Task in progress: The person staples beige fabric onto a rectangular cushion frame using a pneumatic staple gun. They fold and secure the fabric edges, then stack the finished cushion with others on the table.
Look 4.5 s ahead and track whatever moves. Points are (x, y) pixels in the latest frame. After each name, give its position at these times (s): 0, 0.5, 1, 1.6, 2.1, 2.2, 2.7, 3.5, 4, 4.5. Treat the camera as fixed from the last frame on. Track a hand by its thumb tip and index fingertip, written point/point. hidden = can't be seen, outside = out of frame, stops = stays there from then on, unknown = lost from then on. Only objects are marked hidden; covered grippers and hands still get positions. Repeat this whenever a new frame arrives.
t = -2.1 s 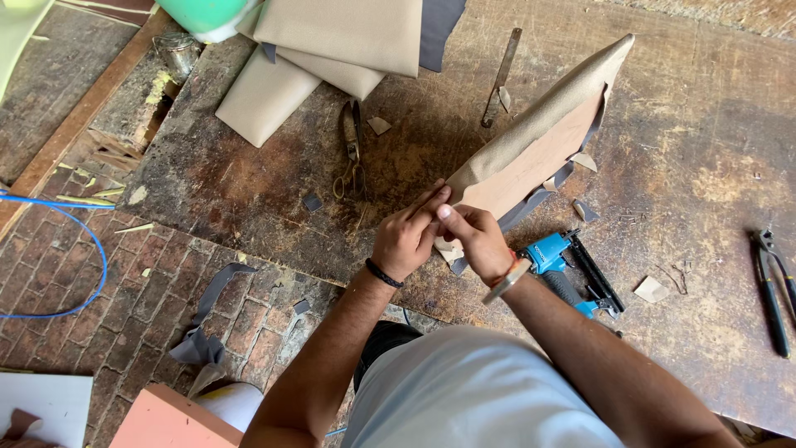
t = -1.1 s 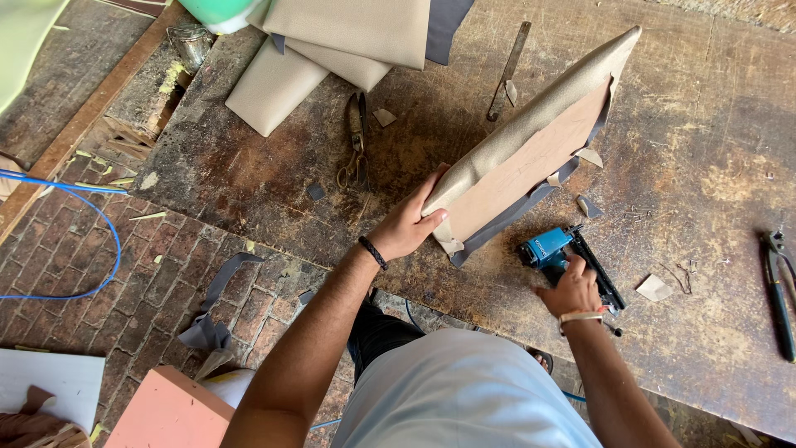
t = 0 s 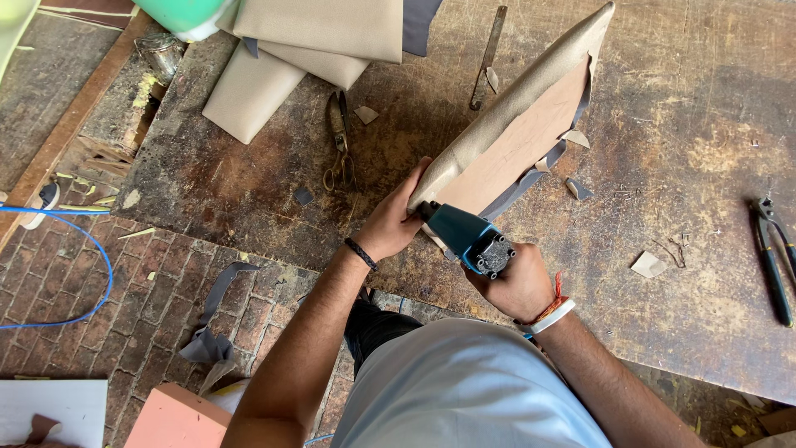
beige fabric-covered cushion board: (516, 134) (511, 138) (506, 161) (494, 161) (496, 160) (491, 161) (511, 142) (501, 159) (522, 140) (514, 131)
blue pneumatic staple gun: (468, 239) (539, 213) (601, 163) (634, 121) (645, 96) (645, 98) (562, 172) (601, 142) (558, 188) (547, 182)
left hand: (428, 214)/(425, 157) (436, 223)/(427, 161) (564, 58)/(580, 50) (546, 108)/(580, 42) (542, 113)/(581, 41) (545, 114)/(587, 34) (511, 120)/(528, 82) (509, 148)/(541, 76) (477, 129)/(510, 110) (475, 171)/(482, 110)
right hand: (468, 270)/(481, 267) (524, 245)/(530, 239) (573, 199)/(578, 192) (605, 168)/(609, 153) (618, 144)/(620, 129) (610, 147)/(616, 137) (549, 206)/(563, 204) (573, 179)/(579, 166) (534, 220)/(544, 208) (529, 218)/(535, 213)

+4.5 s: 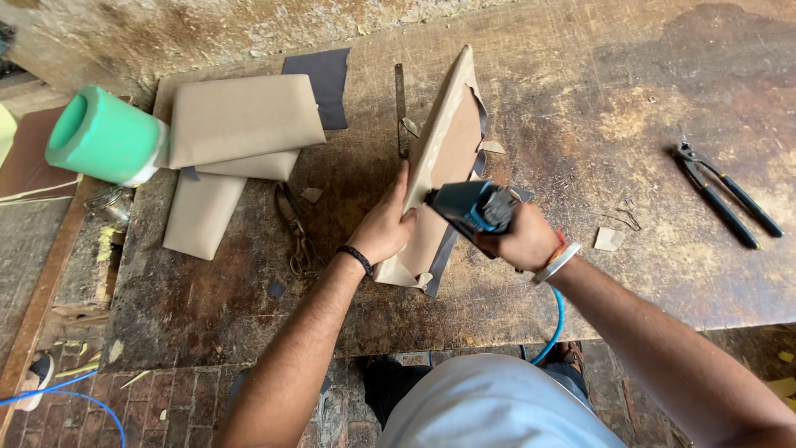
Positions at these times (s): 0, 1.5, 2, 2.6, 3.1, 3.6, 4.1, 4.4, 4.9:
beige fabric-covered cushion board: (438, 168) (454, 208) stops
blue pneumatic staple gun: (473, 209) (508, 215) (396, 222) (367, 236) (302, 252) (195, 270) (188, 261) (198, 269) (191, 271)
left hand: (416, 215)/(402, 162) (410, 253)/(402, 232) (366, 264)/(350, 227) (300, 316)/(306, 306) (248, 336)/(249, 312) (122, 275)/(132, 265) (100, 180)/(98, 170) (141, 140)/(150, 137) (136, 139)/(136, 138)
right hand: (478, 239)/(484, 232) (492, 239)/(482, 220) (390, 236)/(380, 224) (365, 250)/(358, 231) (283, 273)/(287, 250) (192, 292)/(205, 273) (184, 276)/(198, 264) (195, 280)/(208, 272) (191, 281)/(205, 274)

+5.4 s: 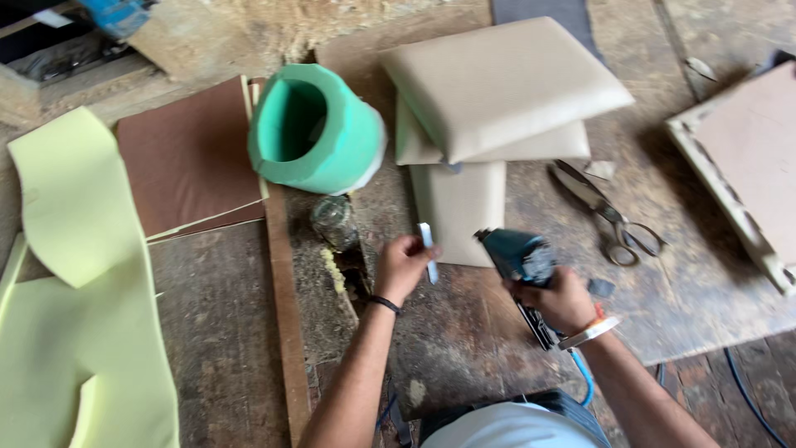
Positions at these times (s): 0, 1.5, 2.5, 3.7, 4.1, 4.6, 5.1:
beige fabric-covered cushion board: (749, 168) (749, 168) (749, 168) (684, 171) (747, 136) outside outside
blue pneumatic staple gun: (520, 264) outside outside outside outside outside outside
strip of metal staples: (428, 251) outside outside hidden hidden hidden hidden
left hand: (440, 247)/(431, 253) outside outside (727, 249)/(668, 238) outside/(761, 186) outside outside
right hand: (513, 288)/(521, 291) outside outside outside outside outside outside

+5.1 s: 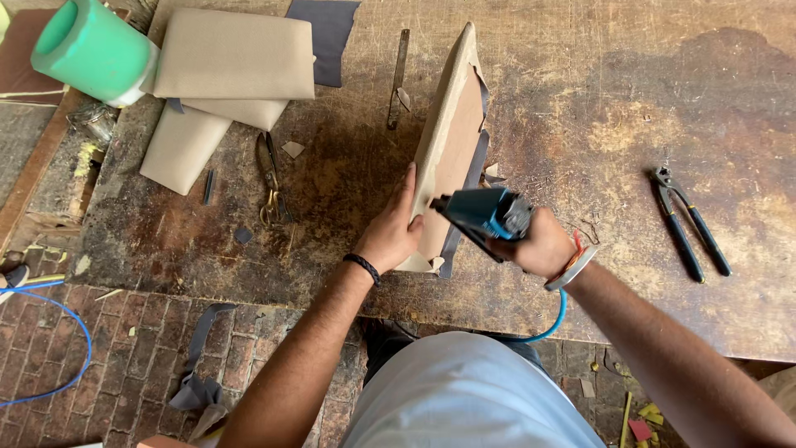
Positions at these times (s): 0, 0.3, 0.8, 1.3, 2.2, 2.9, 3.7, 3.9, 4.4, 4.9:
beige fabric-covered cushion board: (448, 149) (449, 149) (451, 151) (447, 152) (416, 171) (410, 160) (408, 186) (411, 176) (418, 182) (395, 183)
blue pneumatic staple gun: (485, 217) (489, 192) (471, 227) (463, 239) (537, 229) (540, 191) stops
left hand: (420, 221)/(406, 164) (422, 224)/(410, 162) (429, 246)/(408, 162) (392, 202)/(406, 169) (389, 168)/(384, 152) (285, 184)/(325, 188) (451, 122)/(446, 58) (451, 97)/(458, 35) (467, 102)/(486, 30) (457, 43)/(458, 71)
right hand: (491, 248)/(498, 232) (493, 221)/(499, 212) (474, 250)/(482, 233) (474, 263)/(492, 255) (512, 245)/(525, 221) (460, 114)/(467, 78) (460, 124)/(465, 98) (482, 97)/(523, 64) (490, 39)/(482, 65) (468, 61)/(460, 90)

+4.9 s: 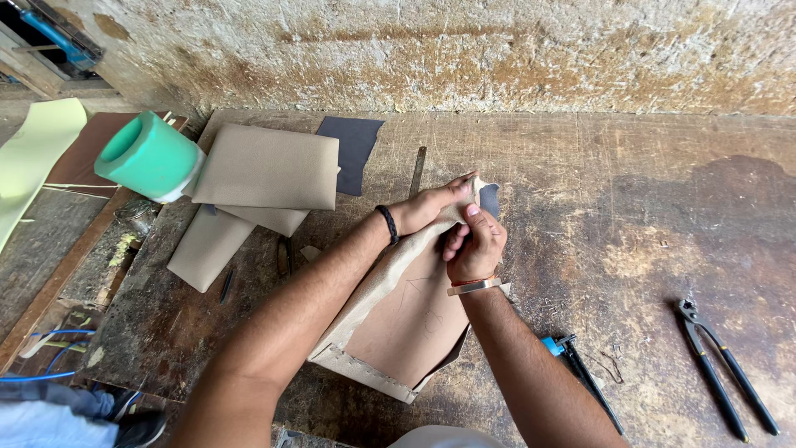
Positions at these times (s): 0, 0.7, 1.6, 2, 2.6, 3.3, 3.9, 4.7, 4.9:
beige fabric-covered cushion board: (404, 299) (416, 296) (431, 302) (431, 303) (428, 302) (425, 299) (436, 307) (422, 303) (422, 304)
blue pneumatic staple gun: (566, 357) (548, 357) (576, 243) (571, 233) (569, 231) (526, 291) (550, 367) stops
left hand: (466, 184)/(469, 200) (473, 221)/(494, 173) (492, 227)/(507, 172) (489, 227)/(509, 171) (491, 230)/(507, 171) (479, 238)/(493, 165) (440, 220)/(479, 210) (457, 237)/(459, 194) (462, 238)/(471, 190)
right hand: (476, 206)/(468, 230) (511, 365)/(540, 362) (562, 273)/(572, 281) (561, 267)/(568, 267) (561, 268)/(561, 256) (526, 320)/(533, 302) (488, 239)/(475, 263) (468, 238)/(454, 262) (469, 240)/(455, 263)

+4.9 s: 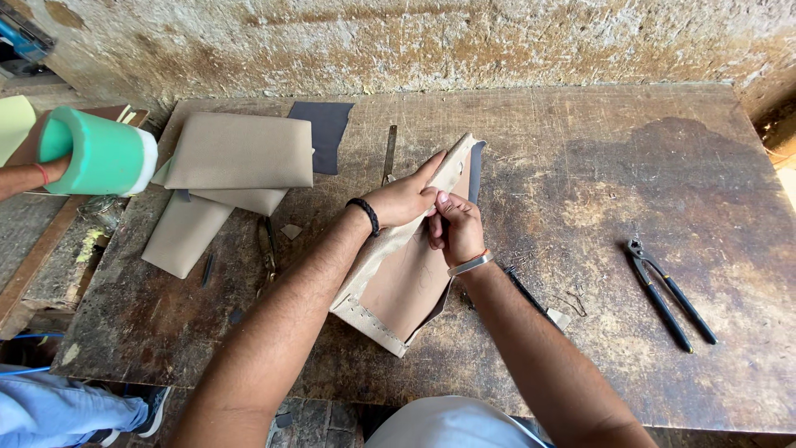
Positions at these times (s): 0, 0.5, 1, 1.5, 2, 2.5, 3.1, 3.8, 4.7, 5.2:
beige fabric-covered cushion board: (405, 255) (413, 251) (414, 253) (418, 254) (412, 257) (412, 252) (421, 250) (407, 244) (410, 251) (416, 254)
blue pneumatic staple gun: (522, 292) (499, 293) (509, 246) (519, 186) (504, 204) (498, 247) (509, 303) (509, 303) (499, 295) (494, 256)
left hand: (438, 191)/(442, 147) (435, 205)/(448, 146) (436, 205)/(451, 146) (439, 209)/(451, 150) (428, 215)/(450, 148) (437, 217)/(442, 146) (402, 212)/(426, 193) (405, 216)/(394, 174) (404, 239)/(405, 180) (411, 243)/(411, 186)
right hand: (444, 191)/(433, 213) (484, 329)/(510, 295) (508, 276)/(516, 271) (514, 220)/(525, 227) (501, 241)/(506, 238) (496, 276)/(507, 267) (424, 231)/(417, 255) (409, 234)/(396, 247) (482, 319)/(497, 290) (494, 285)/(501, 270)

